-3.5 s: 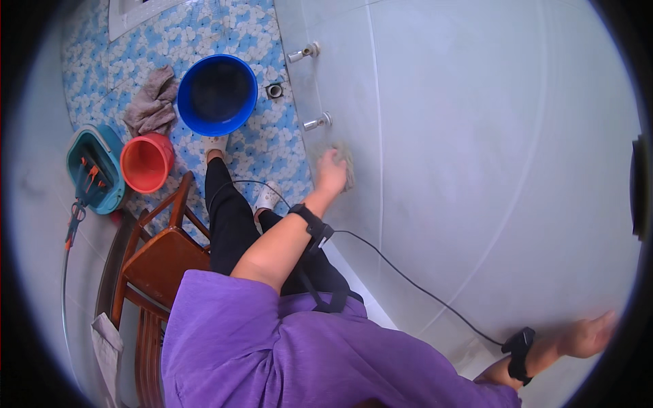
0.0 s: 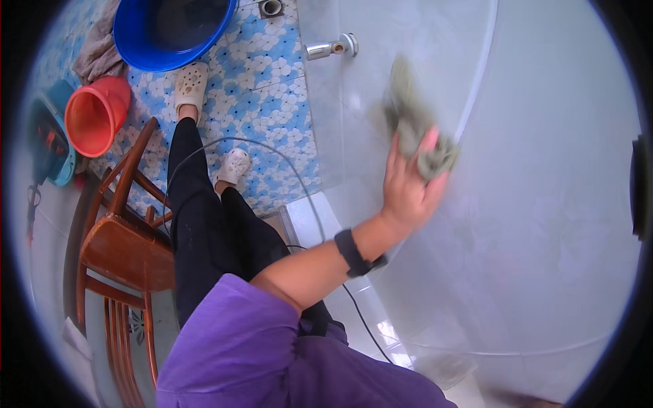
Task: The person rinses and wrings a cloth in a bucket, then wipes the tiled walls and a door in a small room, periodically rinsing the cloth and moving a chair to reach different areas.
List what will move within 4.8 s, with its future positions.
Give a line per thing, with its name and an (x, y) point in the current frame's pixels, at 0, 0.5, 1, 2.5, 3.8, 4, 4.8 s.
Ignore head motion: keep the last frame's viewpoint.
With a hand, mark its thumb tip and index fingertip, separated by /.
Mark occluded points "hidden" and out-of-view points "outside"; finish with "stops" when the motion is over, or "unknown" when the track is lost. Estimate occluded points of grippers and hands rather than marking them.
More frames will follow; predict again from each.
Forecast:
olive green cloth: (416, 122) (341, 82) (346, 180) (380, 397) (389, 326) (382, 376) (390, 351)
left hand: (439, 171)/(429, 132) (360, 95)/(347, 91) (350, 159)/(338, 144) unknown

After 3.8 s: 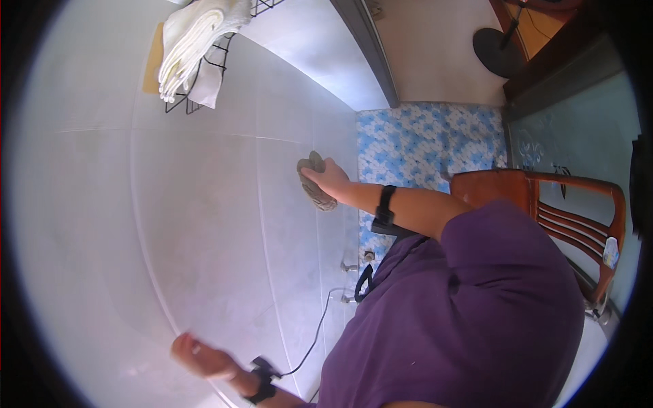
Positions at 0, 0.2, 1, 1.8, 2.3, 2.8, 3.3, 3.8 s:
olive green cloth: (316, 184) (324, 204) (296, 112) (329, 99) (344, 113) (347, 182) (342, 197) (343, 154)
left hand: (198, 332)/(194, 328) (292, 247)/(273, 226) (296, 104)/(283, 94) (334, 105)/(334, 100) (349, 119)/(348, 118) (349, 182)/(347, 181) (348, 198)/(347, 191) (347, 161)/(346, 154)
right hand: (305, 167)/(323, 165) (321, 178)/(321, 186) (462, 171)/(464, 171) (487, 177)/(497, 176) (491, 183)/(494, 177) (492, 187)/(495, 180) (496, 186)/(501, 183) (495, 190)/(499, 186)

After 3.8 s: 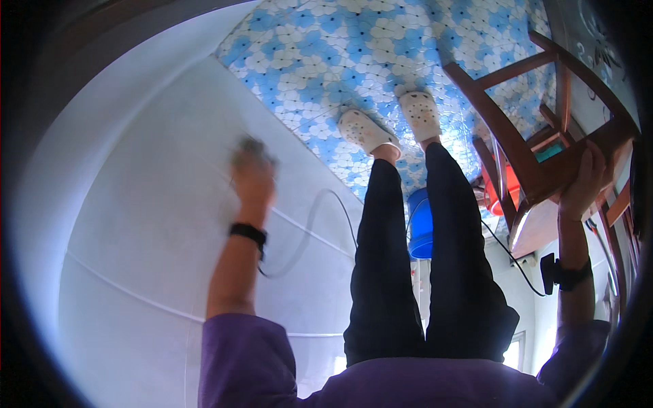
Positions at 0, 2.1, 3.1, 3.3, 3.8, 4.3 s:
olive green cloth: (252, 156) (348, 217) (337, 225) (313, 196) (294, 176) (336, 243)
left hand: (267, 162)/(257, 149) (348, 203)/(343, 198) (354, 219)/(352, 217) (329, 210)/(325, 203) (311, 193)/(307, 187) (347, 245)/(344, 243)
right hand: (583, 152)/(587, 139) (596, 137)/(593, 129) unknown

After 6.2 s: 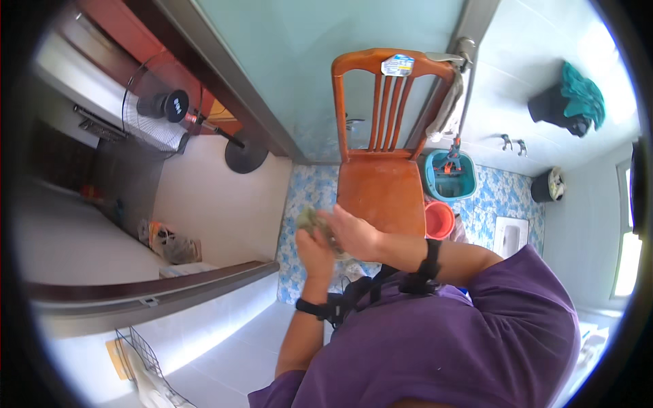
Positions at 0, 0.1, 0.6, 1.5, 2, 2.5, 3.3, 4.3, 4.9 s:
olive green cloth: (318, 228) (313, 236) (353, 214) (370, 227) (359, 318) (429, 342) (433, 327) (378, 325) (406, 341)
left hand: (329, 230)/(320, 229) (306, 225)/(302, 226) (352, 196)/(343, 192) (391, 228)/(392, 231) (411, 236)/(410, 235) (417, 234)/(418, 232) (416, 235)/(417, 235) stops
right hand: (336, 205)/(318, 210) (339, 221)/(326, 214) (383, 214)/(384, 200) (395, 247)/(408, 238) (372, 319)/(374, 316) (431, 339)/(429, 339) (429, 323)/(426, 325) (391, 325)/(389, 326) (420, 339)/(418, 341)

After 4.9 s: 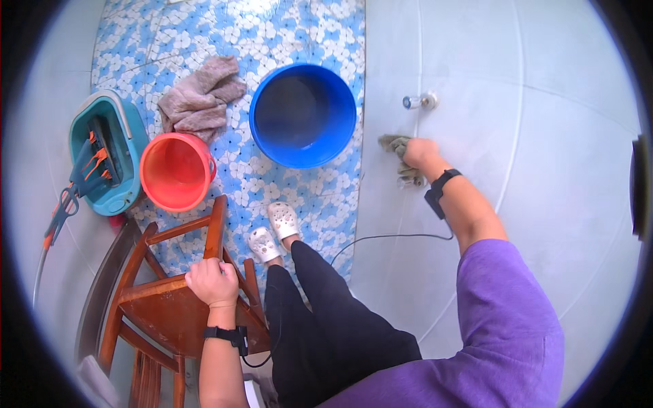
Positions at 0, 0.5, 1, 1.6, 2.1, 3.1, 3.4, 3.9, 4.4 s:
olive green cloth: (402, 158) (354, 142) (296, 127) (296, 127) (296, 127) (296, 127) (225, 57) (217, 52) (215, 69)
blue plastic bucket: (302, 115) (302, 115) (302, 115) (302, 116) (282, 64) outside stops
left hand: (220, 261)/(219, 264) (226, 257)/(222, 261) (231, 256)/(227, 259) (265, 143)/(260, 130) (219, 92)/(231, 79) (218, 17)/(219, 12) (226, 23)/(219, 18) (224, 12)/(224, 9) (218, 26)/(219, 20)
right hand: (409, 155)/(410, 152) (356, 127)/(357, 136) (352, 140)/(355, 138) (338, 136)/(341, 131) (333, 94)/(328, 92) (278, 5)/(285, 6) outside outside outside

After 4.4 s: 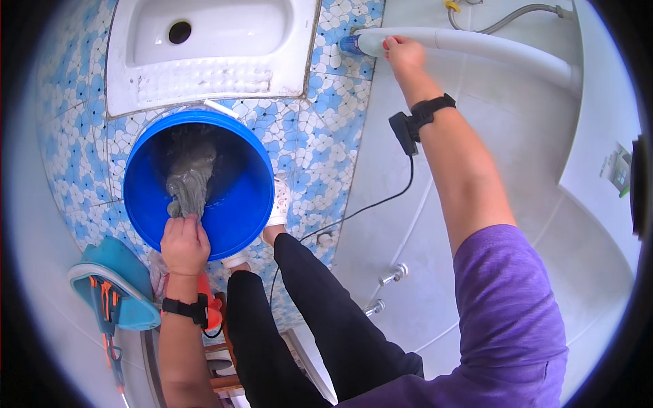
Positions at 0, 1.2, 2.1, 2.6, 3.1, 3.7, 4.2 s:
olive green cloth: (191, 182) (214, 173) (192, 232) (197, 237) (182, 244) (335, 203) (439, 132)
left hand: (196, 224)/(194, 214) (203, 170)/(201, 168) (168, 242)/(160, 207) (187, 261)/(183, 248) (197, 253)/(209, 248) (295, 270)/(289, 255) (203, 235)/(200, 232)
right hand: (385, 35)/(386, 39) (409, 61)/(399, 71) (216, 220)/(199, 210) (217, 228)/(220, 231) (209, 299)/(208, 291) (366, 219)/(366, 188) (448, 142)/(436, 130)

